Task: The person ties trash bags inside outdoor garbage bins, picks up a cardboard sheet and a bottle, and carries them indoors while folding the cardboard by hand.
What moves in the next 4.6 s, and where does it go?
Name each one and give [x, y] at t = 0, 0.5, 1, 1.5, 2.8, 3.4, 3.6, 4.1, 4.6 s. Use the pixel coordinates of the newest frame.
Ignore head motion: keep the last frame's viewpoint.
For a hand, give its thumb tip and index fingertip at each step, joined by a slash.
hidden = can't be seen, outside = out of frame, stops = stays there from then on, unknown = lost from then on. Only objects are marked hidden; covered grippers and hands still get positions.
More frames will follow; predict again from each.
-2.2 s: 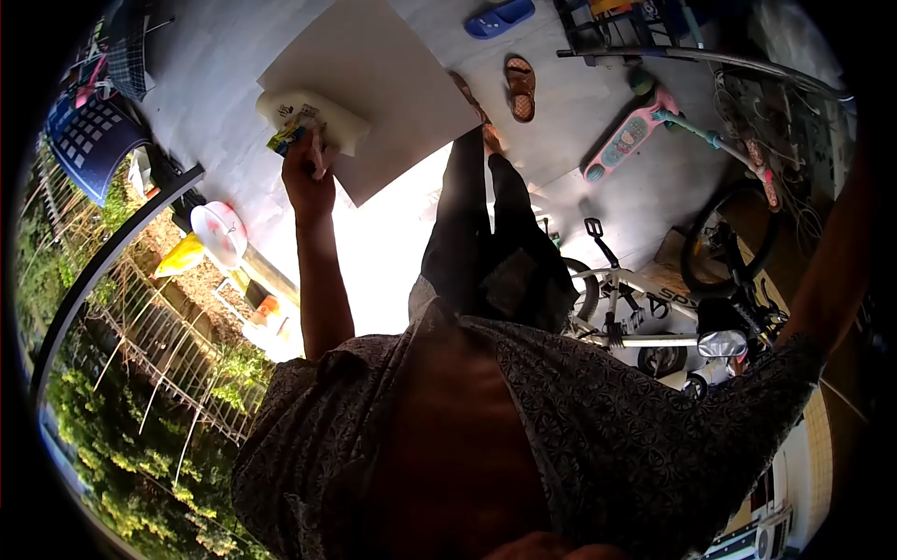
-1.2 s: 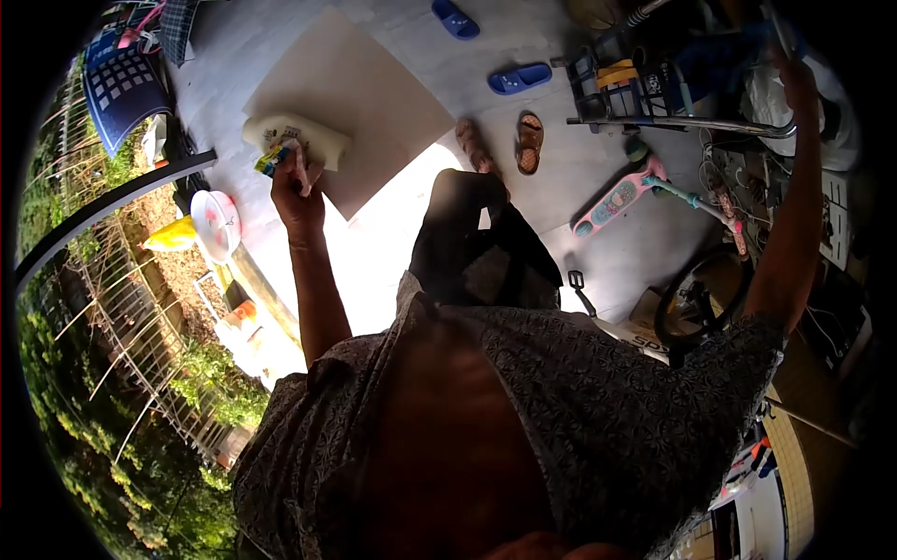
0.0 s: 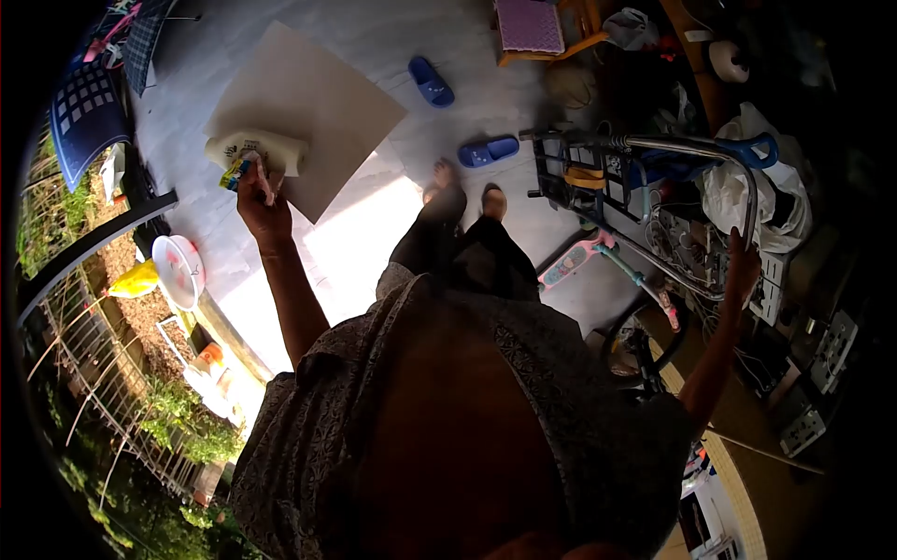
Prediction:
cardboard sheet: [304, 119] [265, 96] [255, 127] [259, 67] [470, 172] [379, 207] [340, 219] [358, 235] [386, 237]
white plastic bottle with wrappers: [256, 153] [223, 136] [225, 171] [226, 107] [447, 195] [363, 227] [327, 238] [349, 258] [379, 268]
left hand: [250, 177]/[259, 164] [220, 153]/[228, 138] [227, 188]/[230, 174] [229, 120]/[234, 109] [458, 183]/[467, 205] [373, 214]/[384, 232] [334, 226]/[347, 241] [354, 244]/[373, 255] [377, 246]/[398, 257]
right hand: [736, 232]/[737, 243] [735, 232]/[732, 244] [730, 244]/[735, 246] [652, 36]/[658, 44] outside [446, 0]/[454, 2] [434, 7]/[445, 9] [386, 16]/[395, 16] [310, 59]/[317, 53]

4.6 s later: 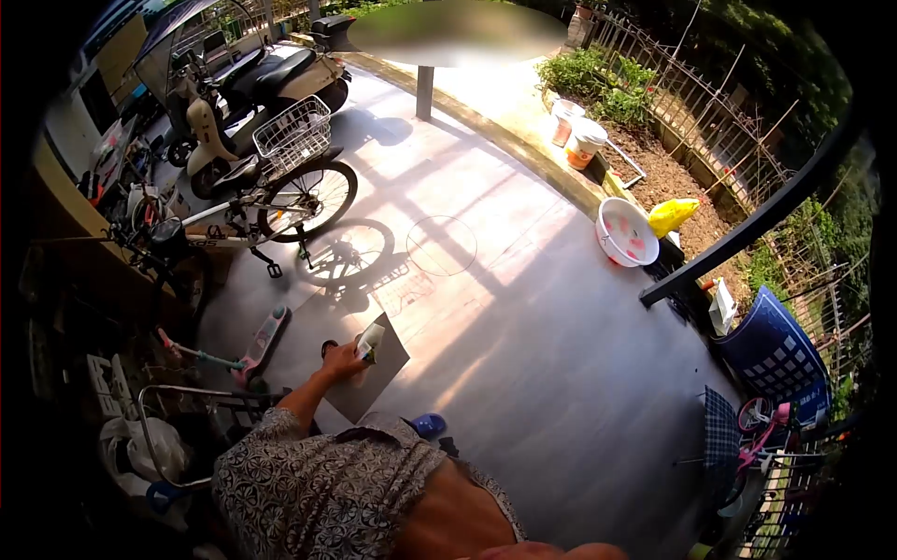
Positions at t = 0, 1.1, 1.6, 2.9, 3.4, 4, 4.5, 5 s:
cardboard sheet: [369, 368] [546, 436] outside hidden hidden hidden hidden hidden
white plastic bottle with wrappers: [369, 343] [559, 415] outside hidden hidden hidden hidden hidden
left hand: [372, 362]/[359, 354] [550, 425]/[538, 416] outside unknown
right hand: [486, 477]/[482, 482] [456, 555]/[451, 558] outside unknown

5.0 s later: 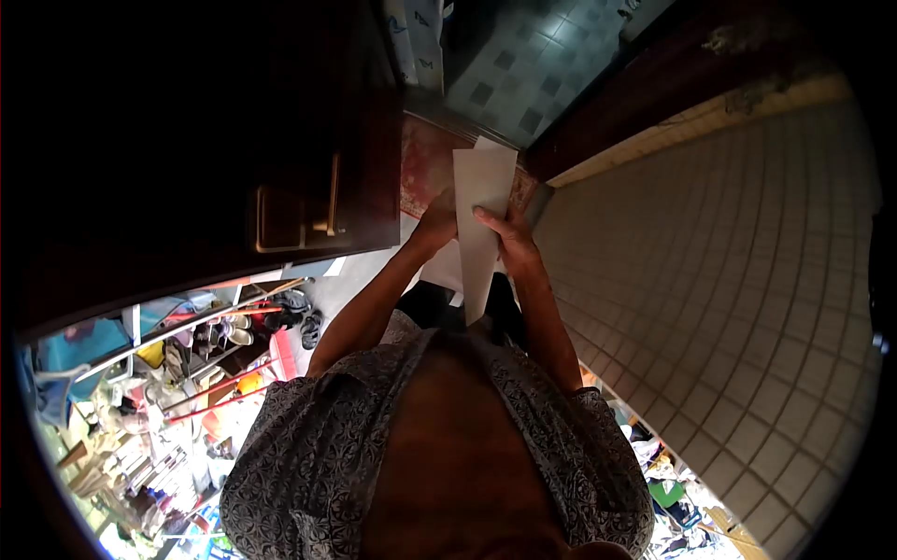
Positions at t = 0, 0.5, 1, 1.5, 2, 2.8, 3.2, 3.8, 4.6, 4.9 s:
cardboard sheet: [476, 224] [489, 112] [552, 42] [540, 7] outside outside outside outside outside outside
white plastic bottle with wrappers: [492, 224] [527, 114] [551, 32] hidden hidden hidden hidden outside outside outside
left hand: [479, 214]/[472, 196] [488, 108]/[468, 91] [560, 22]/[547, 28] [545, 4]/[528, 2] outside outside outside outside outside outside
right hand: [480, 212]/[481, 196] [496, 90]/[487, 85] [562, 37]/[548, 36] outside outside outside outside outside outside outside

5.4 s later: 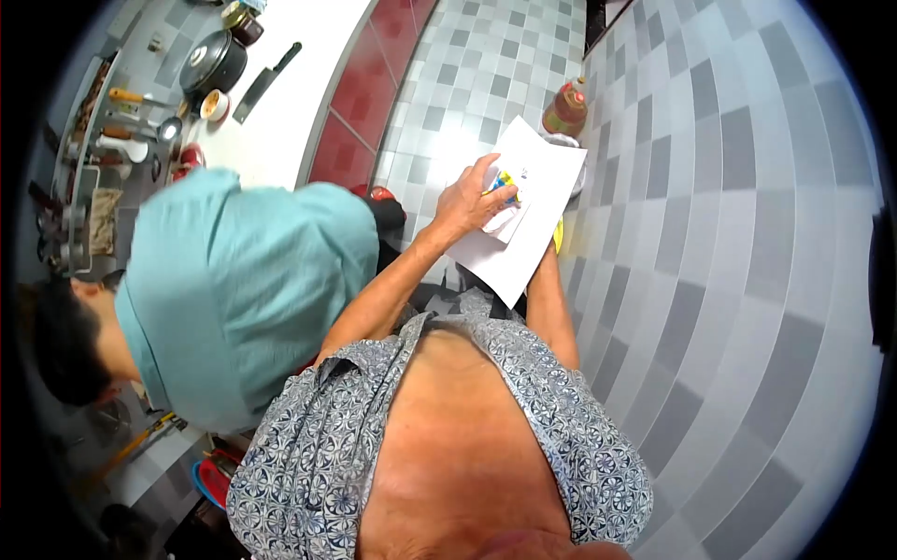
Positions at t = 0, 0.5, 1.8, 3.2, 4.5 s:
cardboard sheet: [520, 211] [517, 130] outside outside hidden
white plastic bottle with wrappers: [506, 199] [510, 124] outside hidden hidden
left hand: [516, 193]/[491, 159] [520, 108]/[498, 108] outside outside unknown
right hand: [556, 168]/[526, 157] [542, 93]/[516, 95] outside outside unknown

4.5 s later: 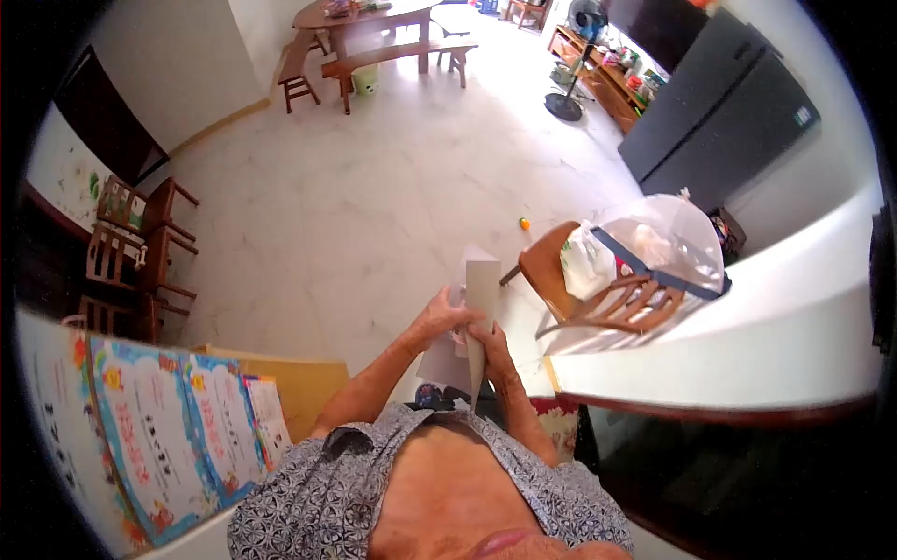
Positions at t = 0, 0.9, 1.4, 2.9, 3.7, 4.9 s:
cardboard sheet: [468, 325] [484, 88] [496, 36] outside outside outside
white plastic bottle with wrappers: hidden hidden [488, 33] hidden hidden outside
left hand: [482, 310]/[467, 294] [487, 76]/[474, 80] [498, 29]/[489, 34] outside outside outside
right hand: [472, 328]/[468, 315] [486, 87]/[481, 92] [497, 33]/[493, 40] outside outside outside

